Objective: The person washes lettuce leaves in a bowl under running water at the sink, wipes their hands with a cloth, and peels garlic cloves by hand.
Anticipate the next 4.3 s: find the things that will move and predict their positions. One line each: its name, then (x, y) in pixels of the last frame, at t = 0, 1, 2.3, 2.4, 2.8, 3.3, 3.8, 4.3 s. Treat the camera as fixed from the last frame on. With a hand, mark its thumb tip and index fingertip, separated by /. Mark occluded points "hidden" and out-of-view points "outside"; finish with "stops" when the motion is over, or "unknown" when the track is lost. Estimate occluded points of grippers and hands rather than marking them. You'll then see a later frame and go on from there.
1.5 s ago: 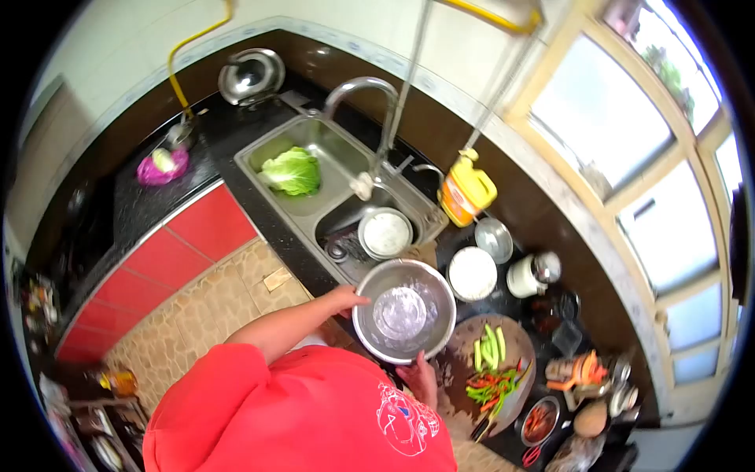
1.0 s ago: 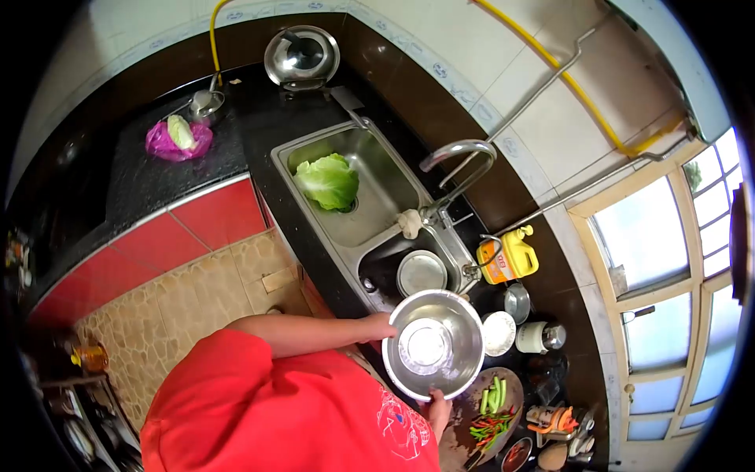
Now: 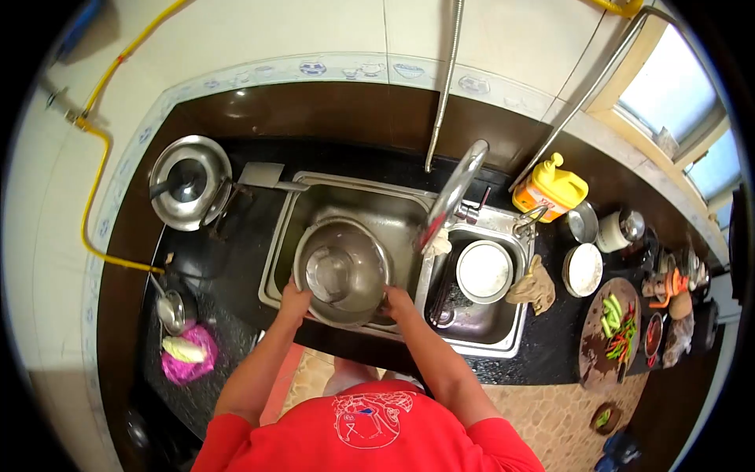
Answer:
stainless steel mixing bowl: (342, 271) (409, 263) (368, 271) (358, 266) (333, 263) (371, 270) stops
bunch of green lettuce leaves: hidden (322, 252) (368, 261) (359, 260) (329, 258) (367, 263) stops
chrome gooseneck faucet: (458, 189) (458, 189) (458, 189) (458, 189) (463, 175) (415, 152) (442, 173) (431, 169)
left hand: (308, 292)/(305, 274) (322, 262)/(320, 260) (330, 277)/(310, 248) (323, 277)/(313, 262) (295, 280)/(292, 270) (345, 285)/(343, 281) (353, 244)/(357, 248) (407, 249)/(404, 255)
right hand: (381, 286)/(390, 285) (399, 282)/(384, 274) (389, 299)/(395, 287) (385, 296)/(390, 282) (440, 263)/(453, 245) (399, 227)/(399, 211) (481, 210)/(484, 209) (395, 322)/(393, 313)

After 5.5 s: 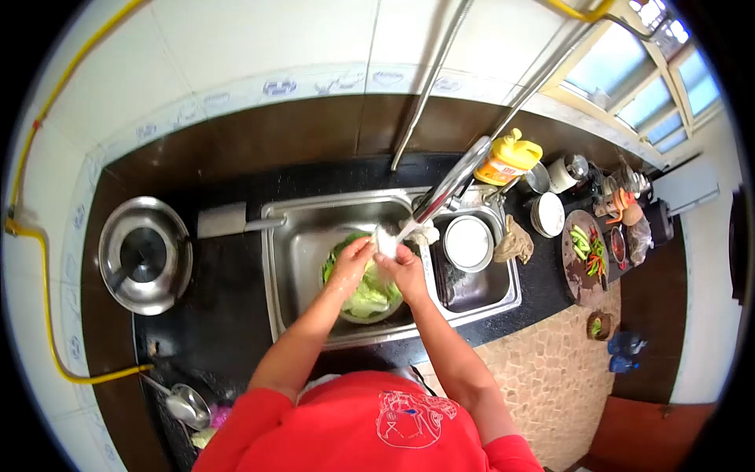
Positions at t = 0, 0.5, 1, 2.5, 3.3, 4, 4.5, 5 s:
bunch of green lettuce leaves: (366, 278) (362, 274) (362, 266) (362, 261) (361, 274) (376, 255) (377, 261) (375, 263)
left hand: (373, 245)/(378, 241) (355, 268)/(340, 260) (366, 272)/(371, 275) (388, 228)/(396, 231) (346, 259)/(349, 257) (360, 228)/(360, 224) (380, 242)/(381, 235) (379, 245)/(380, 247)
right hand: (379, 259)/(380, 249) (393, 256)/(398, 253) (375, 314)/(368, 290) (397, 234)/(394, 236) (389, 291)/(389, 282) (396, 235)/(391, 239) (385, 229)/(391, 220) (398, 220)/(391, 226)

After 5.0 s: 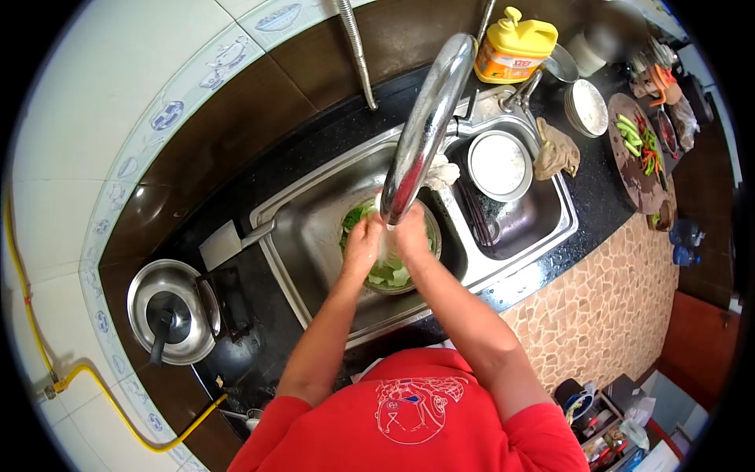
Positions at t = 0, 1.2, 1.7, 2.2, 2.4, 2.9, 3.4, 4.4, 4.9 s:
bunch of green lettuce leaves: (381, 248) (376, 247) (367, 248) (377, 249) (384, 255) (377, 238) (388, 241) (402, 249) (393, 246)
left hand: (381, 220)/(385, 218) (349, 238)/(336, 223) (345, 244)/(339, 225) (375, 218)/(376, 204) (387, 225)/(398, 213) (379, 220)/(371, 203) (358, 195)/(354, 187) (404, 230)/(401, 213) (397, 220)/(396, 207)
right hand: (388, 189)/(384, 197) (420, 258)/(418, 246) (419, 258)/(418, 245) (398, 240)/(392, 229) (393, 213)/(397, 201) (407, 259)/(411, 243) (417, 256)/(418, 250) (411, 193)/(414, 179) (417, 186)/(398, 199)

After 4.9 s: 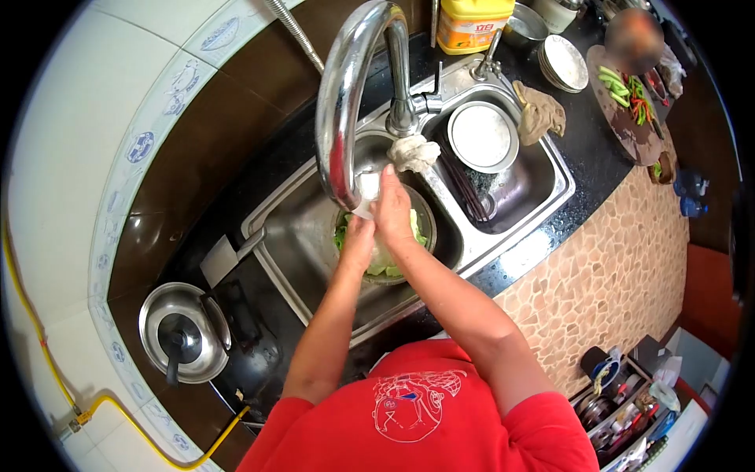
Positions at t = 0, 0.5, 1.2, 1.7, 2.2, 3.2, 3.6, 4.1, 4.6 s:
bunch of green lettuce leaves: (377, 235) (367, 244) (340, 218) (380, 236) (374, 223) (320, 230) (330, 215) (356, 250) (366, 243)
left hand: (377, 208)/(376, 195) (316, 214)/(323, 207) (339, 198)/(331, 186) (378, 216)/(375, 199) (380, 212)/(379, 205) (313, 222)/(302, 206) (336, 213)/(327, 196) (360, 216)/(360, 198) (372, 225)/(368, 208)
right hand: (390, 169)/(374, 186) (407, 247)/(403, 228) (389, 238)/(382, 235) (376, 173)/(376, 179) (391, 165)/(386, 178) (405, 245)/(405, 241) (379, 239)/(386, 231) (349, 235)/(355, 225) (361, 188)/(364, 179)

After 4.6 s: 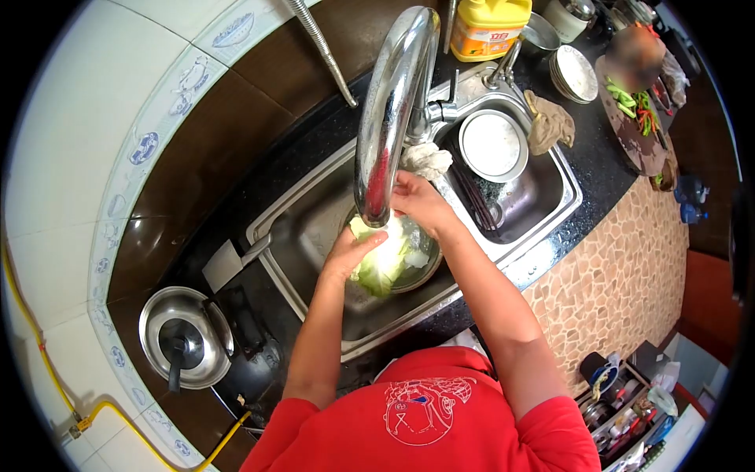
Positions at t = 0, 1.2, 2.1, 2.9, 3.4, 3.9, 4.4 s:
bunch of green lettuce leaves: (380, 254) (332, 235) (383, 247) (379, 230) (379, 244) (379, 232) (367, 235)
left hand: (386, 235)/(381, 217) (341, 236)/(332, 219) (376, 222)/(383, 210) (400, 231)/(389, 207) (416, 248)/(403, 215) (403, 241)/(387, 216) (366, 239)/(365, 228)
right hand: (377, 198)/(379, 188) (411, 248)/(408, 242) (381, 190)/(386, 198) (426, 181)/(422, 176) (442, 269)/(438, 250) (445, 273)/(443, 265) (445, 274)/(447, 268)

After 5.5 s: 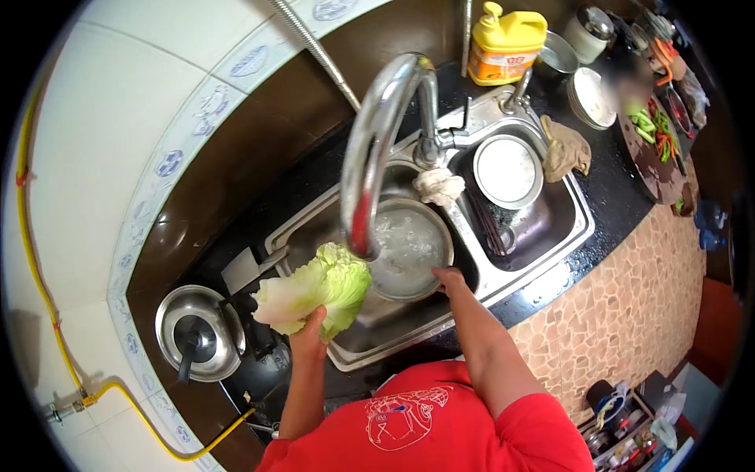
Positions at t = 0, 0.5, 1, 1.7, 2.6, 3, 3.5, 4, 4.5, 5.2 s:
stainless steel mixing bowl: (401, 250) (393, 264) (390, 265) (438, 263) (398, 293) (418, 277) (403, 285) (392, 284) (395, 287) (386, 286)
bunch of green lettuce leaves: (316, 293) (268, 307) (261, 323) (267, 341) (374, 290) (399, 282) (380, 293) (370, 295) (375, 298) (368, 296)
left hand: (322, 309)/(305, 290) (266, 324)/(253, 306) (263, 338)/(250, 314) (272, 353)/(259, 325) (410, 317)/(416, 286) (351, 332)/(322, 308) (376, 343)/(378, 321) (369, 346)/(369, 320) (369, 351)/(366, 324) (363, 347)/(359, 320)
right hand: (430, 267)/(434, 271) (429, 282)/(426, 282) (441, 282)/(447, 242) (480, 296)/(498, 253) (440, 324)/(437, 320) (457, 316)/(456, 305) (443, 320)/(439, 311) (478, 299)/(495, 278) (492, 302)/(496, 297) (487, 304)/(491, 297)

